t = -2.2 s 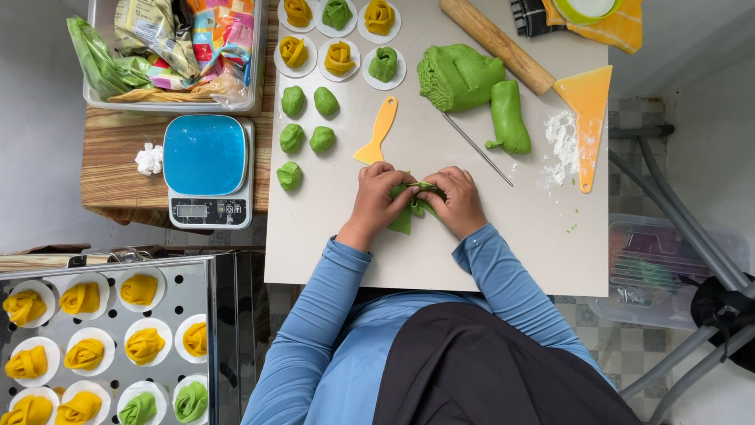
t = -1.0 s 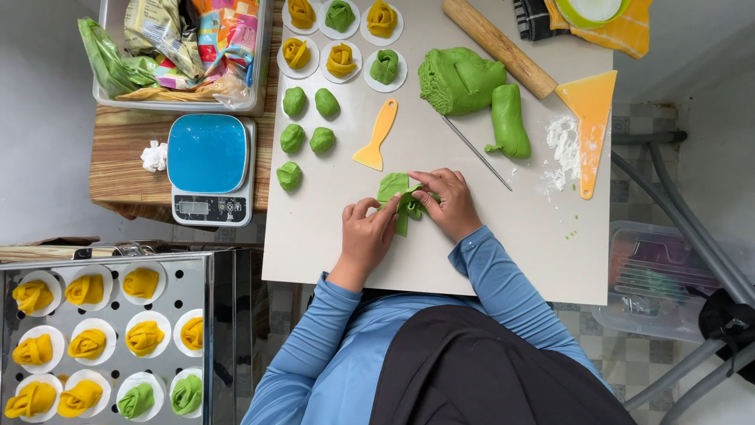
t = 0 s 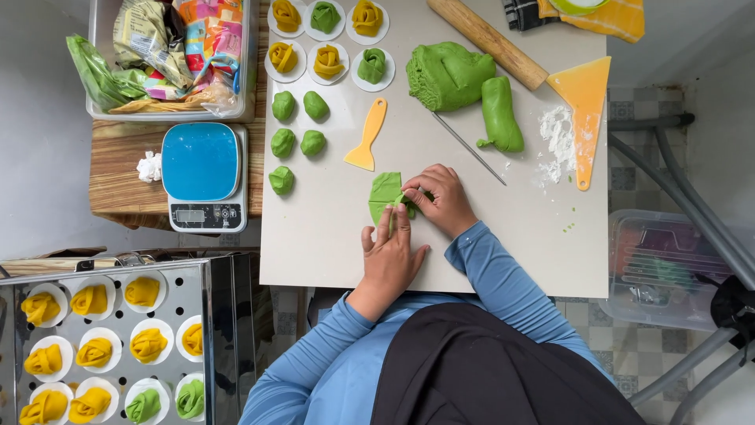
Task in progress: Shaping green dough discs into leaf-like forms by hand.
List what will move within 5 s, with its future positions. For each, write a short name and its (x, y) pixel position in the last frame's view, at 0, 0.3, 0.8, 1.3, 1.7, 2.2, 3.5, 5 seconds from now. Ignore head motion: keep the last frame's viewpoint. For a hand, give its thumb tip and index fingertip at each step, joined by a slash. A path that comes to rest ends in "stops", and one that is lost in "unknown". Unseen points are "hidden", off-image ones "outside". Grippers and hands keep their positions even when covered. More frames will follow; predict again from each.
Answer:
right hand: (403, 190)/(404, 189) (407, 189)/(408, 187) (414, 195)/(418, 194) (413, 202)/(421, 200) (411, 204)/(418, 198) (410, 204)/(419, 199) (417, 196)/(422, 192) (429, 190)/(435, 190)

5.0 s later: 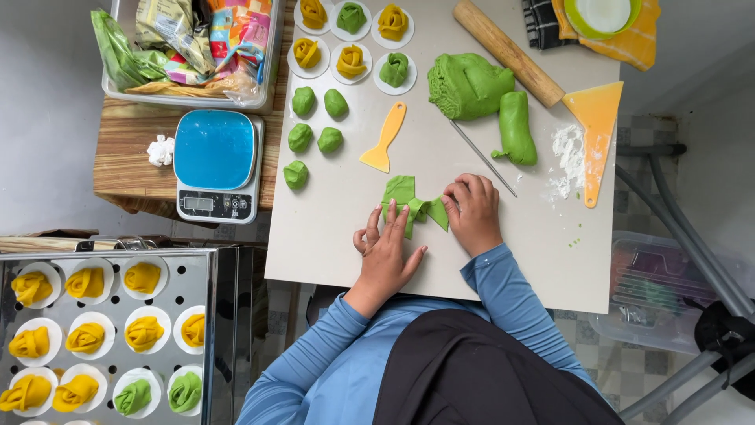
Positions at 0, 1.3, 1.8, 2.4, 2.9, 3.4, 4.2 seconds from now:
thin metal chopstick: (484, 158) (474, 151) (475, 169) (470, 216) (467, 219) (466, 208) (473, 199)
left hand: (425, 249)/(406, 209) (436, 181)/(438, 181) (423, 153)/(429, 150) (431, 179)/(434, 178) (427, 195)/(425, 189) (430, 190)/(425, 185) (430, 188)/(424, 182)
right hand: (443, 196)/(448, 196) (486, 173)/(492, 160) (489, 188)/(500, 193) (489, 235)/(495, 236) (477, 227)/(488, 229) (472, 205)/(491, 216) (436, 216)/(451, 184)

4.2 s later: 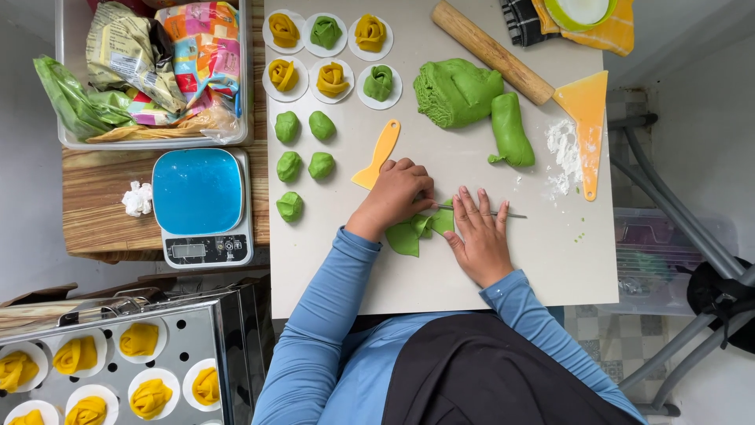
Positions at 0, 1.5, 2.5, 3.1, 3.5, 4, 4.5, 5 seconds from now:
thin metal chopstick: (478, 211) (483, 198) (471, 207) (481, 231) (481, 235) (484, 249) (488, 239) (491, 225)
left hand: (433, 206)/(426, 200) (437, 201)/(434, 196) (432, 178)/(426, 179) stops
right hand: (443, 234)/(453, 197) (461, 202)/(465, 195) (451, 245)/(438, 220) (452, 266)/(451, 235) (438, 269)/(449, 224) (440, 291)/(451, 245) (469, 246)/(470, 243) (462, 245)/(466, 243)

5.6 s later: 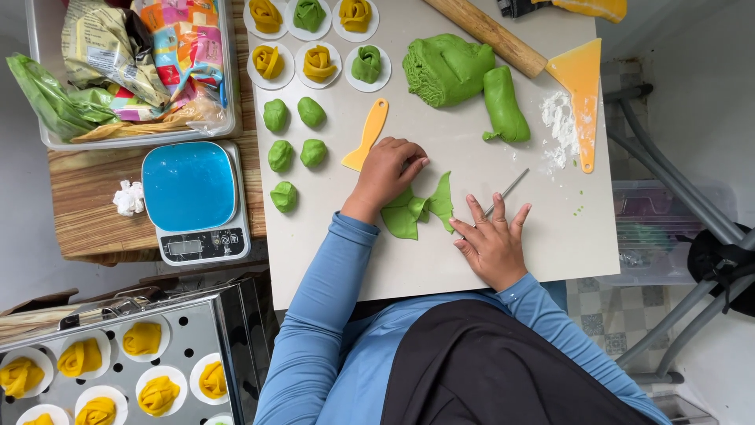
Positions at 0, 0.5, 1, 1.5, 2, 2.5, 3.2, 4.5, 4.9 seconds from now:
thin metal chopstick: (494, 204) (494, 204) (494, 205) (493, 205) (493, 204) (489, 194) (499, 188) stops
left hand: (428, 159)/(423, 158) (426, 159)/(423, 160) (425, 160)/(422, 159) (426, 160)/(423, 159) (426, 159)/(423, 160) (424, 163)/(422, 160) (428, 184)/(435, 179) (420, 186)/(419, 183) (408, 179)/(406, 177)
right hand: (453, 242)/(452, 220) (450, 246)/(451, 216) (447, 245)/(451, 209) (442, 246)/(452, 203) (448, 246)/(458, 204) (447, 183)/(449, 169) (437, 183)/(447, 184) (440, 214)/(444, 212) (431, 222)/(432, 203)

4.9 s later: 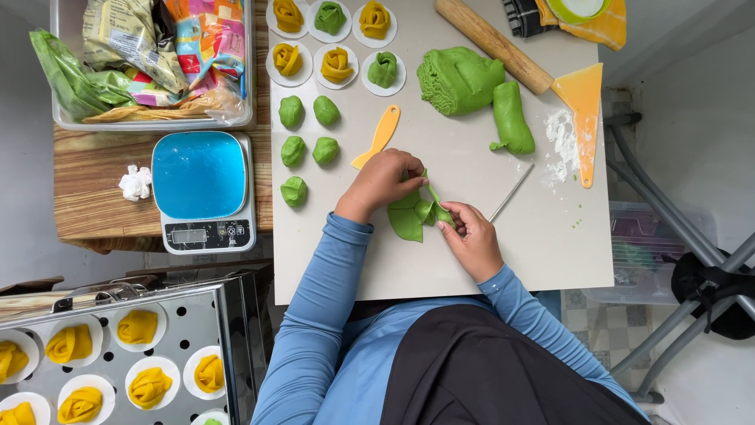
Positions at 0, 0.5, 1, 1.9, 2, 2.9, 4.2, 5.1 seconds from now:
left hand: (422, 180)/(420, 178) (410, 188)/(405, 187) (415, 198)/(405, 205) (408, 207)/(410, 206) (409, 209)/(410, 206) (422, 245)/(419, 216) (443, 243)/(419, 209) (429, 229)/(411, 190)
right hand: (441, 224)/(443, 206) (442, 223)/(447, 206) (438, 223)/(446, 207) (426, 224)/(441, 203) (425, 224)/(440, 204) (449, 223)/(468, 207) (457, 220)/(475, 204) (449, 223)/(458, 214)

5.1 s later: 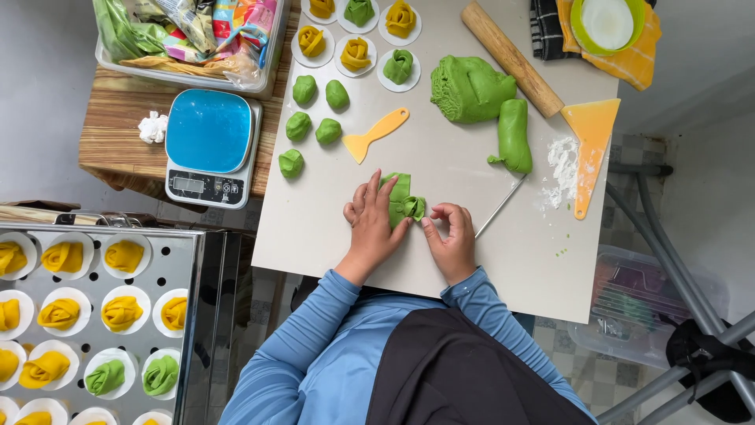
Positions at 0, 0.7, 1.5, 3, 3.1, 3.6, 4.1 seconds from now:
left hand: (408, 222)/(395, 180) (407, 222)/(400, 183) (405, 222)/(402, 189) (399, 236)/(380, 196) (388, 215)/(367, 181) (390, 182)/(390, 178) (389, 182)/(387, 179)
right hand: (424, 219)/(435, 212) (420, 218)/(428, 205) (421, 217)/(428, 205) (419, 169)/(414, 161) (407, 164)/(403, 157) (398, 173)/(401, 173) (395, 176)/(397, 173)

